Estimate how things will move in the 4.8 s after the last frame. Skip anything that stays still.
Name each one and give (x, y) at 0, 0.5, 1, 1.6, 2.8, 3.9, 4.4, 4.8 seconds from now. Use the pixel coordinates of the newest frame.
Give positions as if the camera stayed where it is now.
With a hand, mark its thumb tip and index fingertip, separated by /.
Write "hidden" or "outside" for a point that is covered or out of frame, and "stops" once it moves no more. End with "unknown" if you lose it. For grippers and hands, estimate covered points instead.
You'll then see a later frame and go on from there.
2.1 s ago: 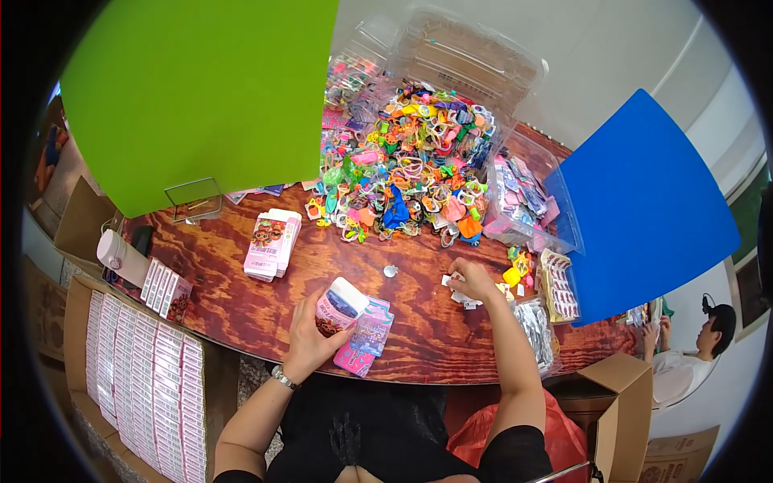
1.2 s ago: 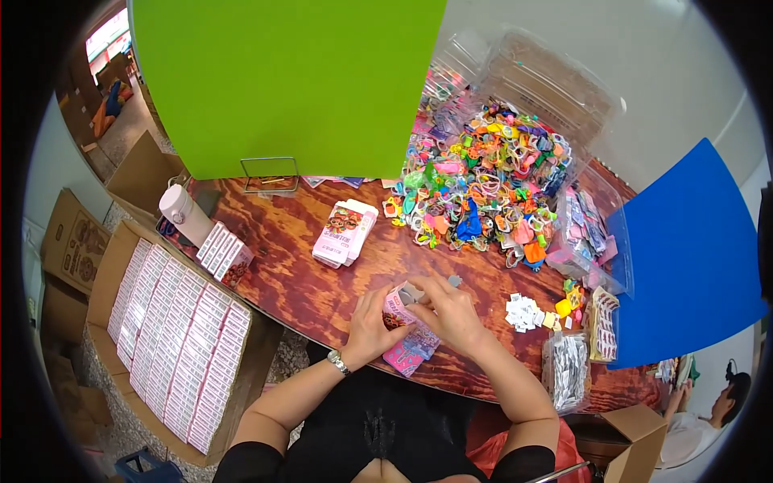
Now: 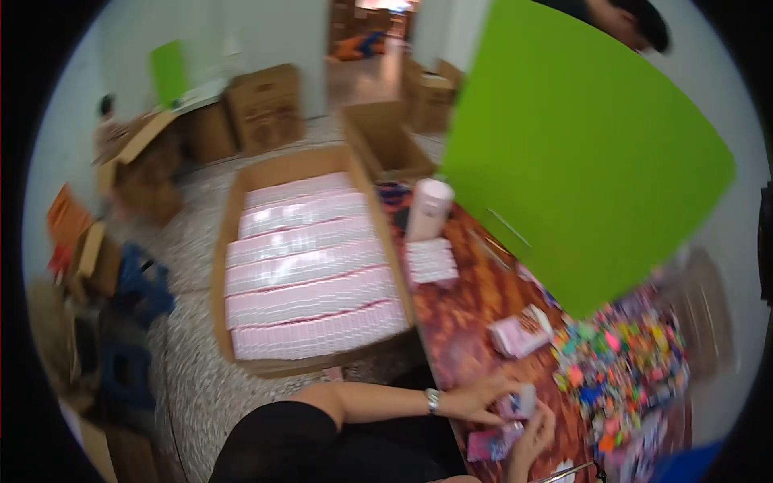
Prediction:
pink printed carton: (517, 403) (517, 400) (520, 401) (508, 400) (443, 283) stops
pink printed carton: (522, 331) (522, 331) (522, 331) (522, 331) (530, 331) (521, 392) stops
left hand: (505, 424)/(522, 391) (501, 417)/(525, 378) (498, 416)/(526, 368) (496, 415)/(520, 367) (478, 317)/(481, 283) (504, 408)/(525, 371) (502, 407)/(528, 377) (497, 405)/(526, 366)
right hand: (534, 411)/(533, 403) (521, 412)/(526, 402) (518, 415)/(528, 406) (503, 408)/(519, 391) (508, 362)/(519, 351) (516, 406)/(528, 394) (531, 399)/(532, 390) (519, 401)/(526, 392)

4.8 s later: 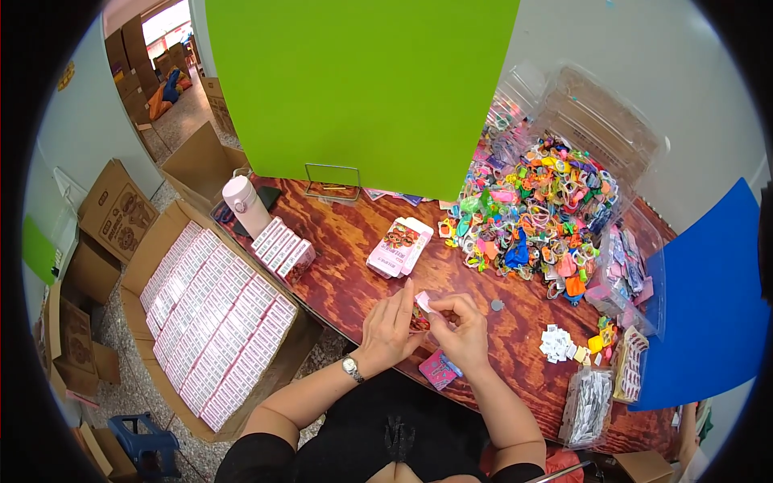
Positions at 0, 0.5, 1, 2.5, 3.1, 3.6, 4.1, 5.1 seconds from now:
small green toy: hidden hidden hidden hidden hidden (486, 265) (442, 306) hidden
left hand: (420, 330)/(409, 281) (418, 332)/(404, 282) (433, 340)/(419, 283) (433, 345)/(414, 311) (429, 340)/(413, 305) (428, 336)/(410, 299) (436, 341)/(425, 296) (430, 339)/(423, 293)
right hand: (431, 315)/(431, 303) (434, 320)/(435, 304) (456, 308)/(458, 295) (472, 315)/(473, 311) (493, 301)/(499, 291) (480, 270)/(487, 261) (440, 314)/(440, 300) (568, 355)/(578, 351)

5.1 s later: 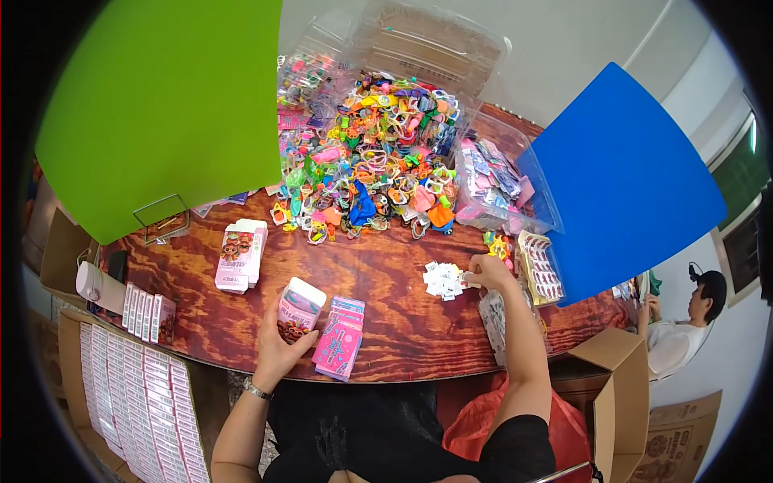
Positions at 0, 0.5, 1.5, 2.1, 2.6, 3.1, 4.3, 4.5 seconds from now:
pink printed carton: (298, 312) (299, 311) (317, 306) (313, 310) (309, 310) (307, 310) (311, 300) (305, 308)
small white packet: hidden (452, 269) (414, 259) (316, 293) hidden hidden hidden hidden
pale green and yellow plastic rings: hidden hidden hidden hidden hidden (386, 219) (321, 265) (301, 287)
left hand: (313, 334)/(283, 292) (314, 334)/(282, 293) (328, 330)/(298, 289) (330, 324)/(298, 285) (327, 327)/(292, 286) (321, 331)/(286, 290) (326, 320)/(291, 280) (325, 321)/(289, 281)
right hand: (466, 282)/(475, 274) (449, 276)/(447, 265) (408, 263)/(409, 258) (325, 301)/(318, 282) (327, 305)/(315, 297) (378, 229)/(382, 221) (334, 259)/(326, 245) (315, 283)/(307, 271)

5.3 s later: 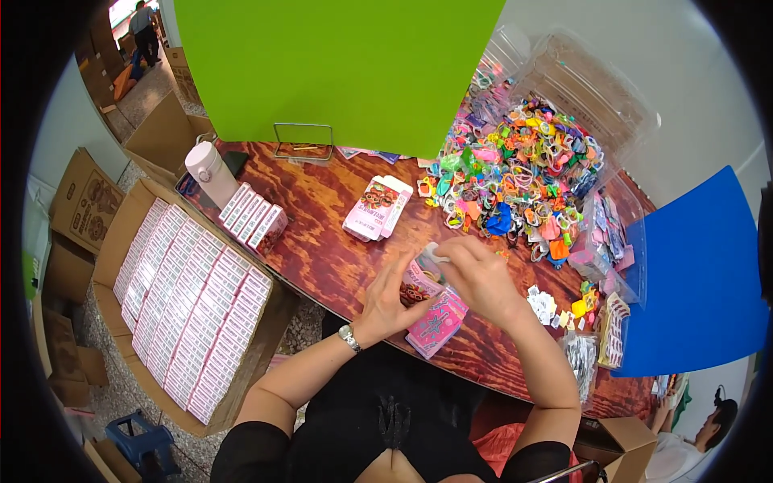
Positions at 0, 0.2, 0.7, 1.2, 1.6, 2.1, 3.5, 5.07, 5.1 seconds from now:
pink printed carton: (422, 279) (424, 276) (431, 293) (428, 295) (447, 300) (422, 315) (424, 333) (429, 315) (429, 315)
left hand: (432, 299)/(413, 246) (432, 298)/(409, 246) (435, 309)/(424, 263) (437, 319)/(424, 278) (452, 317)/(437, 272) (435, 327)/(416, 278) (431, 338)/(411, 284) (431, 327)/(429, 288) (430, 327)/(429, 287)
right hand: (444, 271)/(441, 255) (451, 287)/(452, 268) (440, 305)/(444, 281) (443, 310)/(448, 297) (464, 307)/(466, 295) (450, 297)/(453, 269) (446, 335)/(436, 322) (448, 310)/(447, 293) (445, 310)/(444, 291)

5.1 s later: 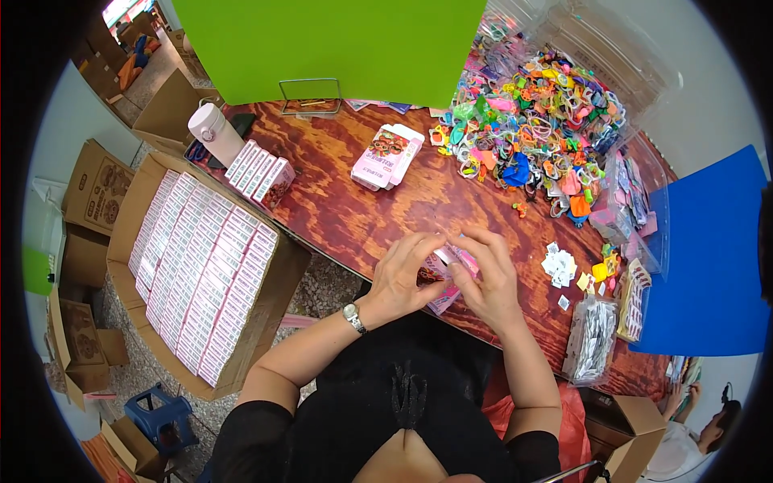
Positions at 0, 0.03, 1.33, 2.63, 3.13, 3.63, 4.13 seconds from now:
pink printed carton: (440, 266) (440, 265) (428, 265) (278, 175) (281, 177) (284, 187) (284, 187)
pink printed carton: (386, 155) (386, 155) (386, 155) (386, 155) (387, 162) (394, 204) (413, 209)
left hand: (443, 280)/(440, 236) (442, 280)/(439, 235) (434, 282)/(416, 221) (292, 183)/(281, 159) (299, 178)/(280, 153) (398, 204)/(383, 180) (435, 238)/(396, 191)
right hand: (460, 261)/(459, 242) (456, 261)/(455, 239) (443, 270)/(440, 234) (386, 209)/(384, 171) (386, 195)/(386, 186) (414, 255)/(404, 242) (447, 251)/(454, 232)

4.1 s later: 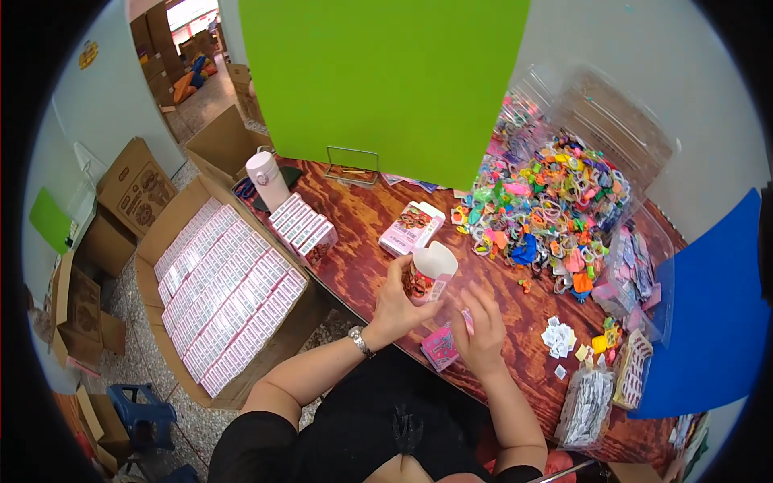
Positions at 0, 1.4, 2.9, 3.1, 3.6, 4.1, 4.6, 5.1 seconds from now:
pink printed carton: (426, 275) (431, 295) (408, 314) (424, 355) (449, 342) (438, 310) (449, 320) (446, 318)
stack of pink and blue cards: (443, 344) (442, 339) (459, 334) (457, 336) (467, 325) (468, 331) (468, 328) (461, 341)
left hand: (442, 302)/(414, 259) (442, 314)/(419, 271) (422, 341)/(401, 280) (429, 384)/(420, 324) (453, 374)/(442, 315) (444, 340)/(434, 281) (461, 328)/(452, 287) (456, 340)/(444, 285)
right hand: (451, 313)/(457, 296) (452, 329)/(464, 305) (472, 330)/(473, 316) (466, 322)/(472, 309) (468, 314)/(476, 301) (484, 347)/(504, 324) (470, 336)/(494, 310) (470, 342)/(485, 312)

